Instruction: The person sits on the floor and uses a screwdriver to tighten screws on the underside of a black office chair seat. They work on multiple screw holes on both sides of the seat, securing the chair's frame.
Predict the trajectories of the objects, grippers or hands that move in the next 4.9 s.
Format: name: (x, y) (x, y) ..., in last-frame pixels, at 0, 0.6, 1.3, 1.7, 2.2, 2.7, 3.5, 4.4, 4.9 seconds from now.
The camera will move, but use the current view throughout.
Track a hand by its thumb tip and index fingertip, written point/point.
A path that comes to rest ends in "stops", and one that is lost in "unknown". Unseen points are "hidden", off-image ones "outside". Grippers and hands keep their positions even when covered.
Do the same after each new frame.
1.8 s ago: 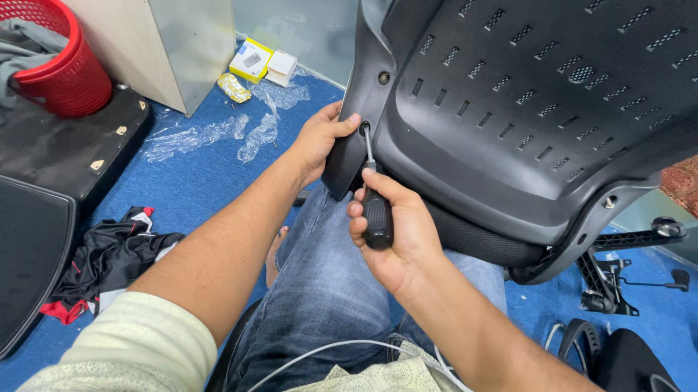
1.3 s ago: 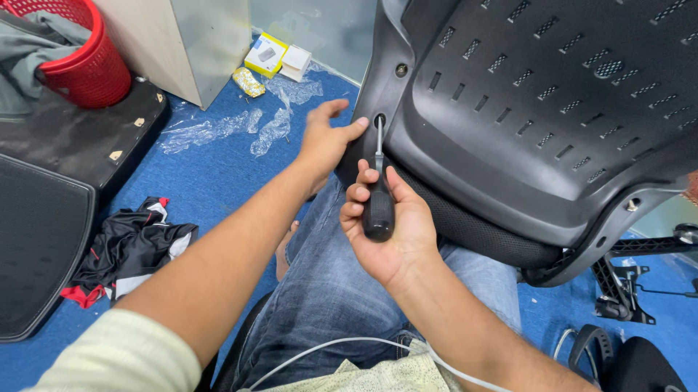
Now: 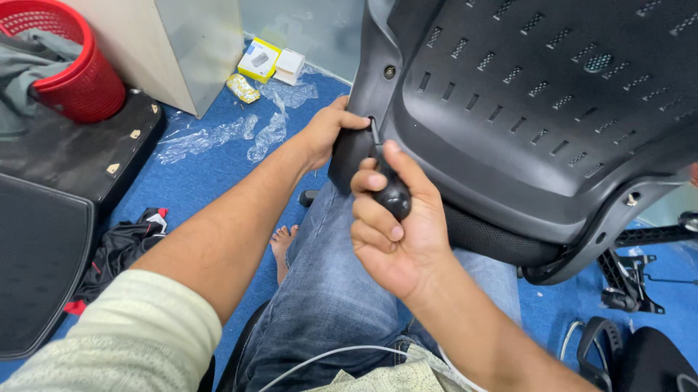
black-handled screwdriver: (384, 172) (399, 212) (386, 214) (378, 202) (379, 207) (371, 208) (379, 206) (390, 206) (409, 206)
left hand: (367, 118)/(370, 101) (382, 146)/(379, 121) (374, 155)/(367, 120) (387, 157)/(363, 116) (386, 154)/(361, 116) (386, 154)/(361, 116) (388, 158)/(360, 114) (392, 160)/(363, 113) (374, 149)/(370, 112)
right hand: (395, 150)/(372, 168) (408, 211)/(382, 224) (385, 211)/(376, 231) (379, 189)/(363, 204) (377, 203)/(370, 222) (373, 206)/(359, 225) (382, 203)/(369, 220) (380, 214)/(374, 222) (418, 200)/(399, 219)

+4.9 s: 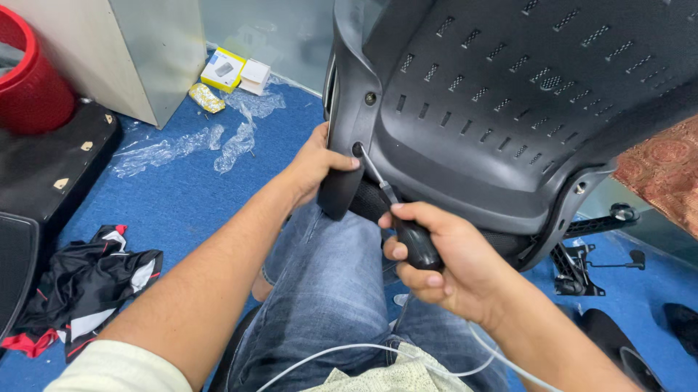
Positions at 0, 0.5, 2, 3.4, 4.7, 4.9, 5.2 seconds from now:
black-handled screwdriver: (397, 211) (408, 159) (394, 153) (386, 155) (386, 160) (377, 163) (383, 158)
left hand: (358, 161)/(352, 126) (360, 53)/(373, 77) (361, 55)/(373, 85) (349, 62)/(362, 88) (356, 65)/(358, 92) (355, 66)/(355, 90) (373, 94)/(358, 91)
right hand: (405, 205)/(387, 224) (406, 171)/(406, 182) (389, 168)/(385, 171) (381, 173)/(379, 186) (378, 171)/(375, 190) (377, 158)/(363, 176) (383, 148)/(372, 167)

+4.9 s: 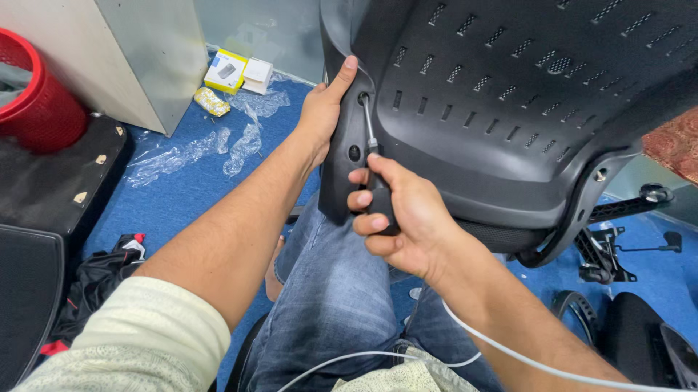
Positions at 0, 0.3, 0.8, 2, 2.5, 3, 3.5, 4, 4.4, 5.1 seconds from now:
black-handled screwdriver: (375, 166) (381, 161) (382, 158) (378, 152) (386, 159) (380, 156) (392, 153) (387, 154) (378, 155) (591, 271)
black office chair: (493, 120) (494, 118) (498, 117) (499, 116) (497, 117) (498, 119) (496, 119) (497, 120) (500, 123) (520, 121)
left hand: (351, 61)/(355, 85) (372, 89)/(359, 85) (362, 78)/(358, 85) (354, 76)/(352, 83) (366, 87)/(356, 86) (352, 74)/(356, 88) (352, 74)/(359, 87) (352, 73)/(358, 88) (353, 76)/(357, 92) (388, 171)/(327, 152)
right hand: (375, 160)/(360, 181) (380, 150)/(370, 170) (372, 176)/(375, 189) (378, 165)/(369, 178) (386, 162)/(384, 182) (374, 174)/(372, 189) (401, 139)/(383, 168) (391, 170)/(384, 182) (390, 153)/(369, 164) (571, 258)/(571, 256)

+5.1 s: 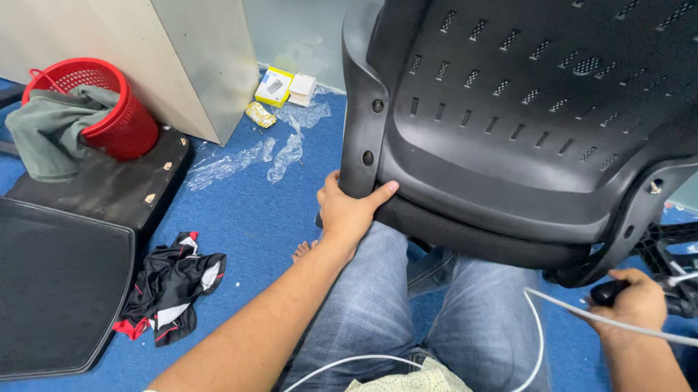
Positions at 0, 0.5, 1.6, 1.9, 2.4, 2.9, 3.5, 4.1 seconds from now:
black-handled screwdriver: (643, 287) (602, 285) (607, 269) (556, 291) (430, 300) (398, 292) (389, 300) (409, 300)
black office chair: (518, 131) (508, 161) (497, 163) (510, 173) (483, 203) stops
left hand: (396, 187)/(338, 172) (386, 173)/(358, 159) (381, 178)/(362, 164) (384, 171)/(361, 155) (319, 185)/(319, 180) (336, 200)/(338, 200) (392, 283)/(372, 290) (419, 276)/(410, 293)
right hand: (616, 273)/(618, 270) (608, 263)/(575, 241) (583, 260)/(567, 249) (538, 275)/(534, 273) (423, 281)/(420, 281) (393, 288)/(391, 299) (379, 294)/(383, 300) (399, 294)/(402, 296)

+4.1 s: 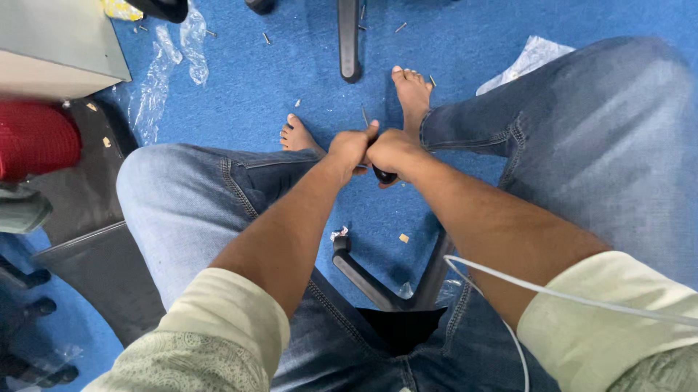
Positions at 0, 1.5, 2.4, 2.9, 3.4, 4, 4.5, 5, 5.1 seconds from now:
black-handled screwdriver: (377, 158) (429, 93) (418, 74) (424, 83) (439, 90) (449, 90) (530, 19) outside outside
small dark screw: hidden hidden (387, 22) (386, 42) (384, 64) (391, 56) (404, 42) hidden hidden
left hand: (377, 123)/(378, 146) (394, 98)/(382, 76) (361, 30)/(350, 16) (380, 26)/(376, 21) (387, 59)/(389, 49) (403, 74)/(402, 67) (404, 36)/(411, 29) outside outside
right hand: (362, 159)/(368, 157) (429, 113)/(445, 104) (416, 93)/(421, 83) (425, 99)/(426, 95) (433, 103)/(436, 106) (442, 95)/(451, 114) (530, 51)/(539, 50) unknown

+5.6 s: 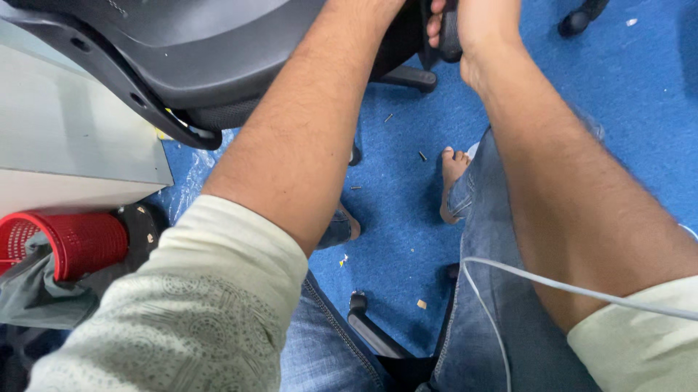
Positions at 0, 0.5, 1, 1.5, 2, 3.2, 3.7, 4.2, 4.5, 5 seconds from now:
black-handled screwdriver: (449, 30) (428, 45) (426, 134) (426, 125) outside outside outside (463, 29) (466, 21) (463, 19)
silver screw: hidden (397, 49) (405, 153) (402, 136) outside outside outside outside outside outside
left hand: outside/(423, 30) (394, 49)/(409, 87) (357, 156)/(367, 164) (397, 132)/(408, 120) (412, 2)/(415, 6) outside outside outside outside outside
right hand: outside (408, 65)/(405, 70) (404, 154)/(408, 152) (401, 144)/(400, 137) (431, 8)/(436, 4) outside outside (458, 63)/(454, 24) (460, 63)/(471, 11) (461, 58)/(476, 4)

